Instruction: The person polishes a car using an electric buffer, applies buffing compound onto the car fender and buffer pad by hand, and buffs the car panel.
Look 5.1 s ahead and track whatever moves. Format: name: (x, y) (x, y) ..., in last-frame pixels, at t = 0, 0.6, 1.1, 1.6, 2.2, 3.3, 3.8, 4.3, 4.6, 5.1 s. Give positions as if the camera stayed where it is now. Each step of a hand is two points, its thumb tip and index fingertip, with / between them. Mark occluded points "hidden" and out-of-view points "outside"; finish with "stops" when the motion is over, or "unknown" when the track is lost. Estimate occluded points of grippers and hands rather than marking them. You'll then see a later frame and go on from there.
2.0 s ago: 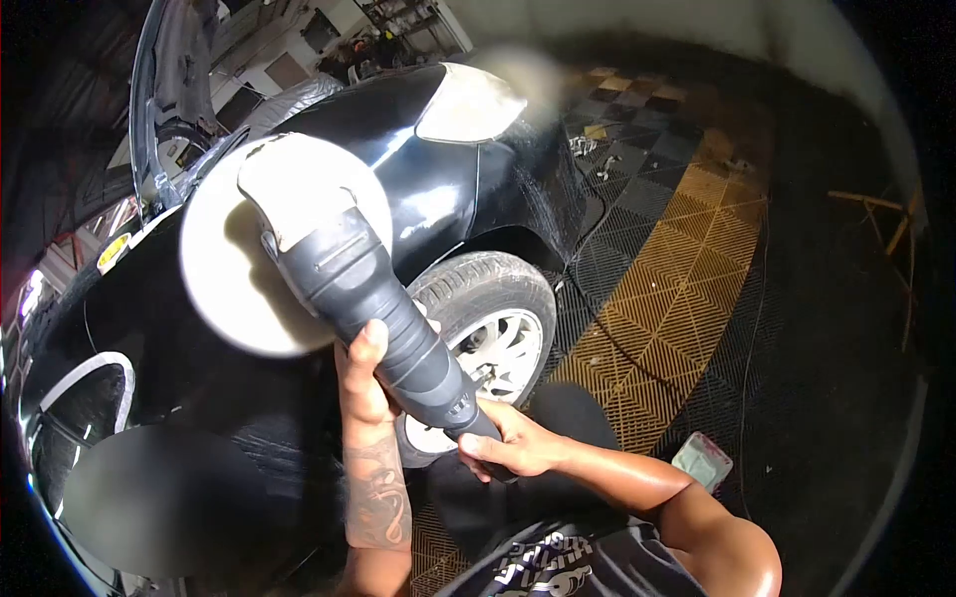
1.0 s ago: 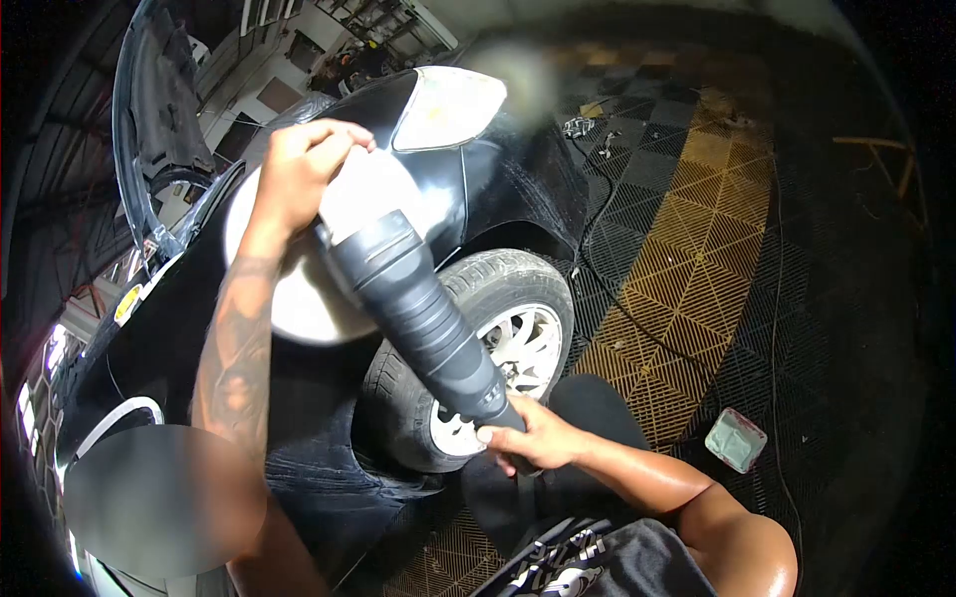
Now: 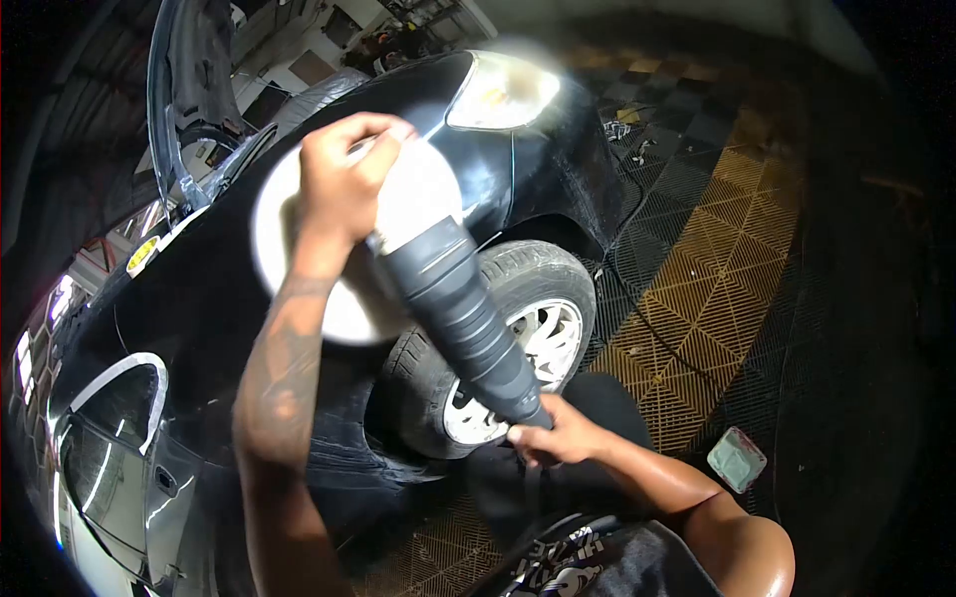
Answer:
electric buffer with white pad: (418, 261) (433, 309) (535, 228) (429, 346) (490, 321) (476, 336) (505, 298) (371, 417) (365, 433) (377, 423)
left hand: (400, 132)/(408, 134) (367, 238)/(369, 224) (484, 144)/(483, 144) (337, 310)/(332, 292) (454, 247)/(452, 234) (514, 281)/(518, 271) (558, 236)/(557, 229) (290, 428)/(279, 400) (286, 456)/(275, 430) (295, 439)/(280, 412)
right hand: (508, 434)/(509, 427) (565, 408)/(563, 371) (629, 350)/(638, 331) (575, 402)/(577, 374) (564, 421)/(575, 405) (521, 445)/(519, 429) (533, 424)/(528, 410) (525, 415)/(525, 392) (517, 423)/(512, 394) (525, 410)/(516, 382)

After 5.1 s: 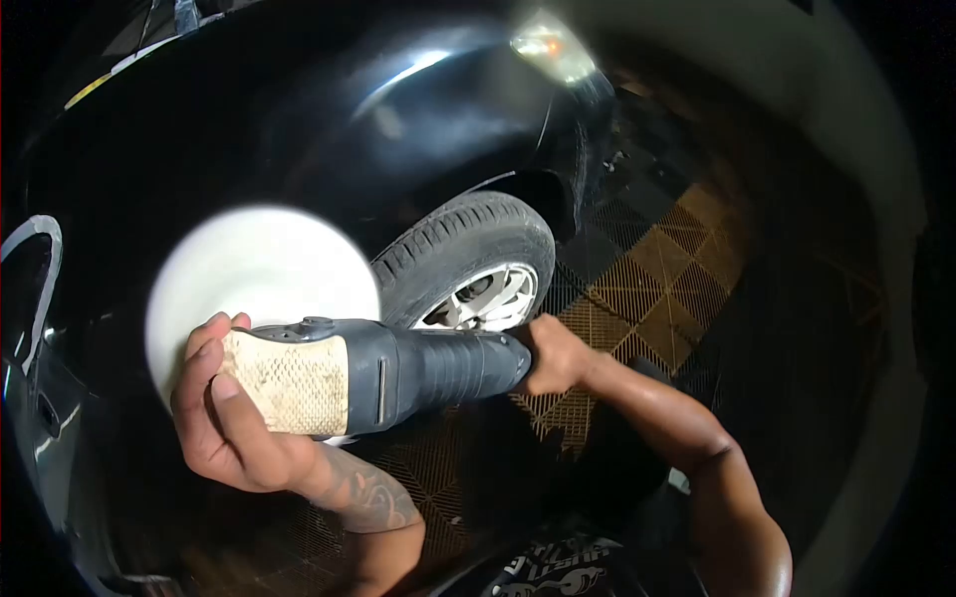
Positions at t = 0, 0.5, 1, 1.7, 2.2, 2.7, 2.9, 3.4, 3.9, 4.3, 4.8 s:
electric buffer with white pad: (341, 370) (534, 186) (525, 186) (557, 146) (489, 203) (532, 181) (526, 178) (442, 210) (542, 150) (451, 162) (532, 114)
left hand: (224, 383)/(205, 331) (524, 95)/(525, 61) (530, 58)/(518, 35) (587, 35)/(591, 24) (439, 70)/(461, 39) (651, 243)/(633, 214) (629, 312)/(586, 287) (619, 289)/(571, 238) (660, 214)/(625, 200) (633, 226)/(583, 195) (641, 176)/(607, 181)
right hand: (508, 377)/(498, 343) (630, 265)/(615, 250) (618, 273)/(601, 258) (621, 300)/(614, 288) (607, 332)/(581, 303) (621, 327)/(612, 317) (614, 336)/(601, 323) (629, 372)/(598, 349) (635, 362)/(624, 355) (615, 374)/(595, 357) (621, 350)/(614, 343)

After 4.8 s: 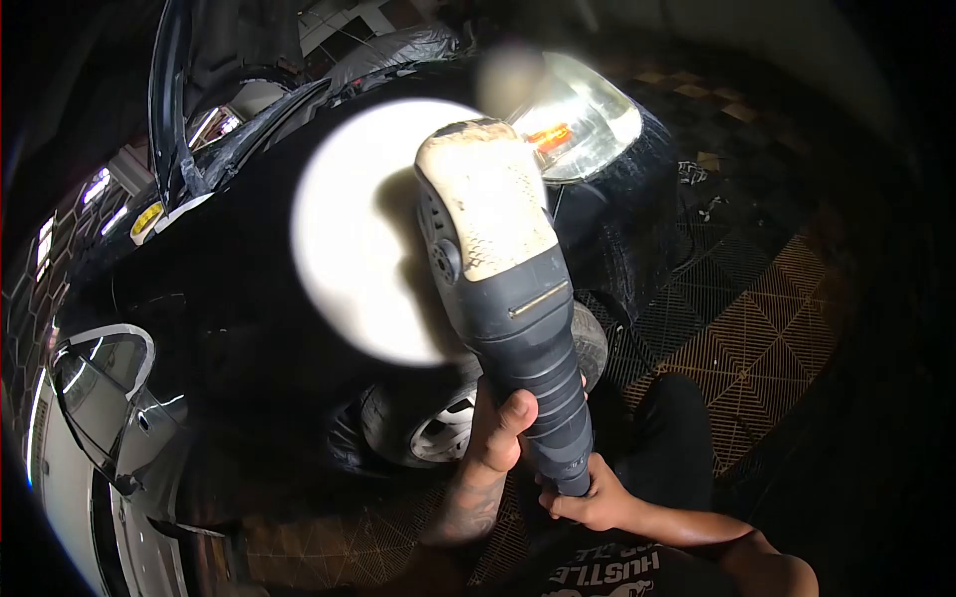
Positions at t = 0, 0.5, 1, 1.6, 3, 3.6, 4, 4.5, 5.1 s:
electric buffer with white pad: (485, 276) (448, 332) (399, 386) (515, 332) (444, 393) (550, 310) (457, 381) (548, 312) (442, 377)
left hand: (518, 404)/(558, 353) (498, 447)/(525, 377) (463, 482)/(499, 406) (582, 439)/(590, 379) (541, 470)/(541, 394) (606, 414)/(605, 369) (542, 457)/(542, 385) (600, 409)/(598, 358) (534, 452)/(537, 381)
right hand: (543, 504)/(545, 495) (529, 526)/(524, 504) (543, 511)/(529, 476) (586, 505)/(587, 486) (587, 504)/(587, 480) (598, 478)/(598, 463) (578, 499)/(584, 482) (597, 473)/(596, 458) (568, 493)/(575, 474)

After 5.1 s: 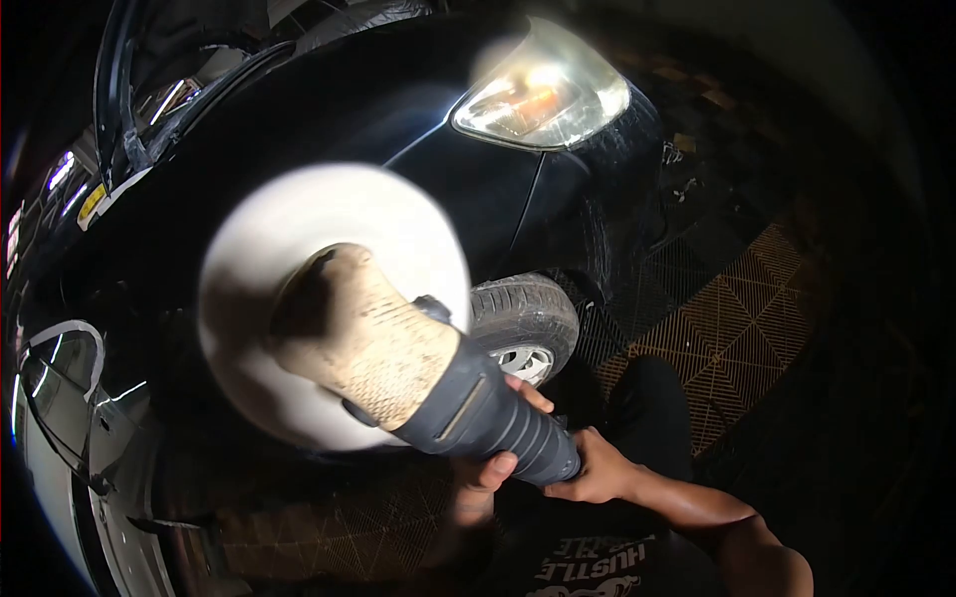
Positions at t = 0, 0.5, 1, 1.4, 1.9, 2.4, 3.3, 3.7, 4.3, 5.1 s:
electric buffer with white pad: (403, 367) (463, 318) (499, 291) (468, 308) (380, 371) (536, 283) (417, 319) (417, 257) (422, 238) (344, 339)
left hand: (512, 458)/(512, 374) (556, 424)/(556, 347) (581, 407)/(579, 344) (551, 424)/(553, 349) (509, 466)/(508, 372) (620, 407)/(616, 348) (540, 437)/(542, 352) (512, 406)/(535, 327) (503, 393)/(533, 316) (461, 461)/(476, 371)
right hand: (545, 490)/(551, 468) (568, 478)/(571, 458) (574, 470)/(573, 453) (558, 476)/(558, 462) (558, 498)/(552, 456) (626, 477)/(623, 431) (578, 489)/(573, 434) (544, 480)/(543, 428) (542, 484)/(528, 441) (526, 511)/(509, 463)

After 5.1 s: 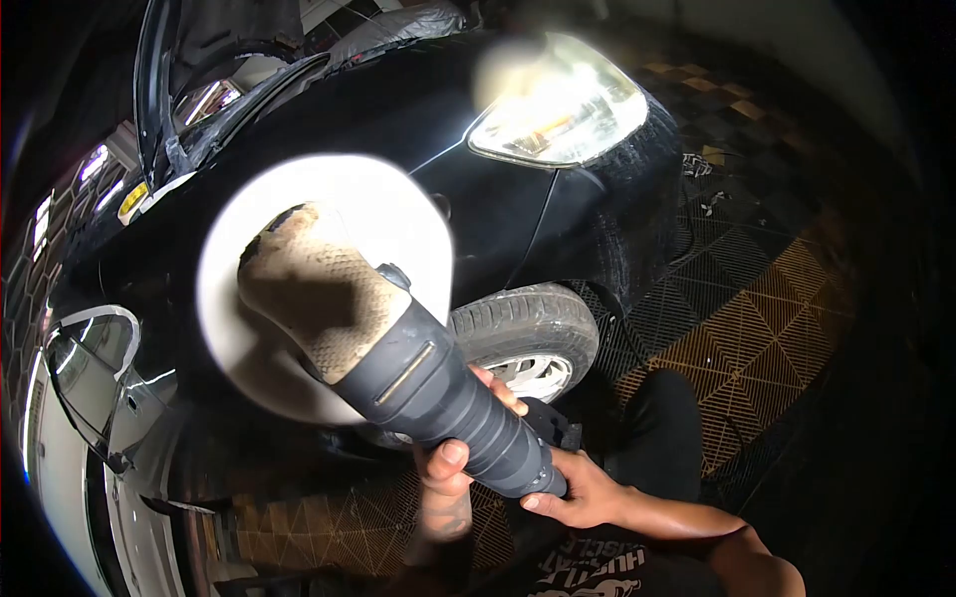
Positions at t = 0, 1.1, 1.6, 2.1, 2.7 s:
electric buffer with white pad: (366, 336) (402, 353) (347, 424) (470, 386) (502, 370)
left hand: (459, 449)/(482, 370) (432, 464)/(487, 388) (381, 512)/(437, 425) (506, 488)/(567, 406) (555, 465)/(589, 403)
right hand: (522, 508)/(512, 461) (523, 514)/(520, 475) (518, 530)/(517, 483) (594, 530)/(604, 488) (601, 524)/(608, 483)

